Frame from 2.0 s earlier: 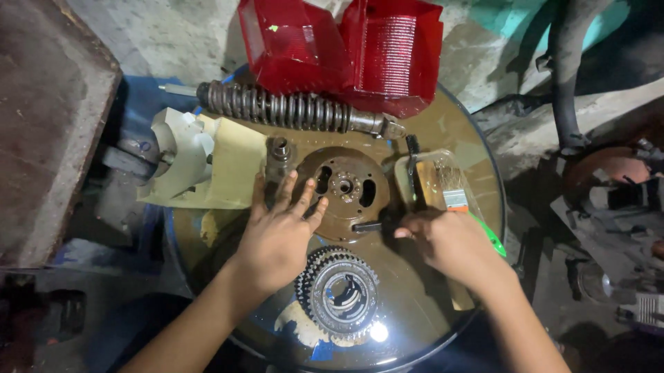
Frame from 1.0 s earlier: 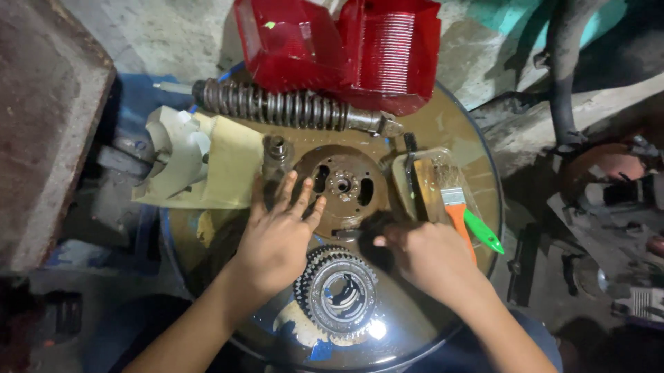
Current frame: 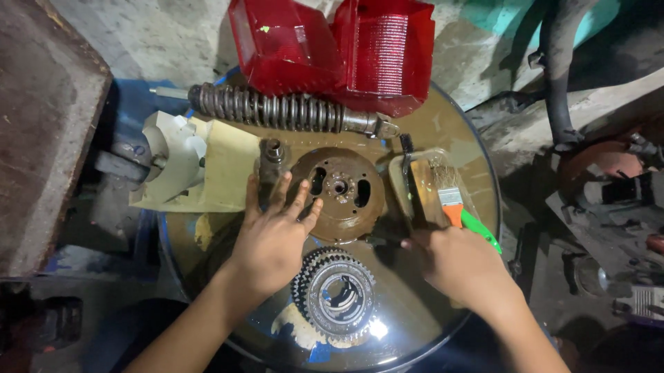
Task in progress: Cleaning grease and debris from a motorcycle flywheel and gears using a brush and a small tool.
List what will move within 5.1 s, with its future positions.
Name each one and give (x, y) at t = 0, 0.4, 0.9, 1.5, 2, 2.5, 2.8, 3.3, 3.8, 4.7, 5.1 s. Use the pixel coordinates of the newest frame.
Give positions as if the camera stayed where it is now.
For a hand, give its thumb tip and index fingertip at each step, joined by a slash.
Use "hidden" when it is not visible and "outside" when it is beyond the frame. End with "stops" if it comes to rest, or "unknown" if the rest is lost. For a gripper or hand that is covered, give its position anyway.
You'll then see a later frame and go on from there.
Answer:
small black wire brush: (392, 246) (362, 240) (359, 237) (346, 238) (349, 230) (348, 246) (386, 242) (353, 239) (344, 231) (390, 247) (401, 242)
right hand: (415, 252)/(417, 252) (382, 243)/(389, 250) (392, 258)/(384, 245) (369, 254)/(366, 245) (375, 244)/(377, 232) (372, 266)/(357, 261) (414, 252)/(412, 253) (379, 254)/(389, 251) (375, 255)/(363, 240) (412, 279)/(413, 253) (438, 245)/(445, 233)

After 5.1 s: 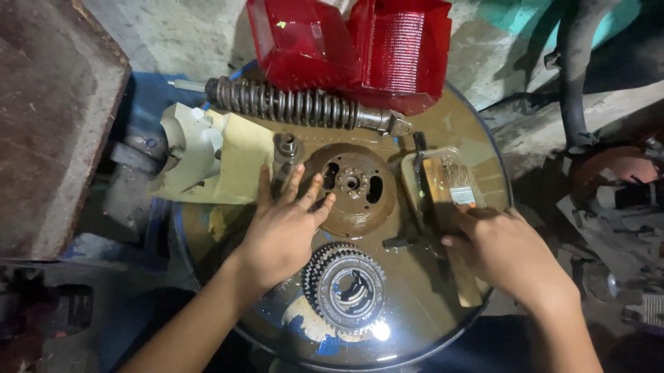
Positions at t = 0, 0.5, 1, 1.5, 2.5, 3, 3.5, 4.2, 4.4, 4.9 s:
small black wire brush: (411, 239) (381, 221) (372, 222) (367, 229) (371, 232) (371, 227) (371, 224) (368, 226) (364, 235) (367, 229)
right hand: (449, 243)/(456, 231) (408, 217)/(425, 204) (388, 211)/(399, 200) (389, 217)/(392, 208) (393, 216)/(395, 211) (403, 216)/(403, 213) (400, 204)/(396, 198) (390, 215)/(389, 208) (386, 218)/(384, 210) (388, 215)/(387, 205)

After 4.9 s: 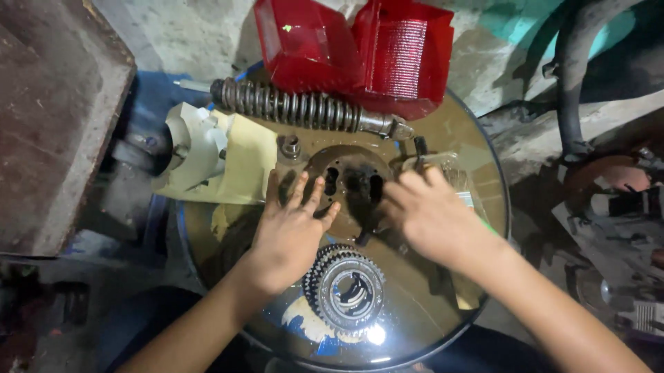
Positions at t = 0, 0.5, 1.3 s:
small black wire brush: (368, 231) (372, 228) (379, 223)
right hand: (390, 219)/(389, 209) (408, 216)/(402, 209) (417, 213)/(412, 208)

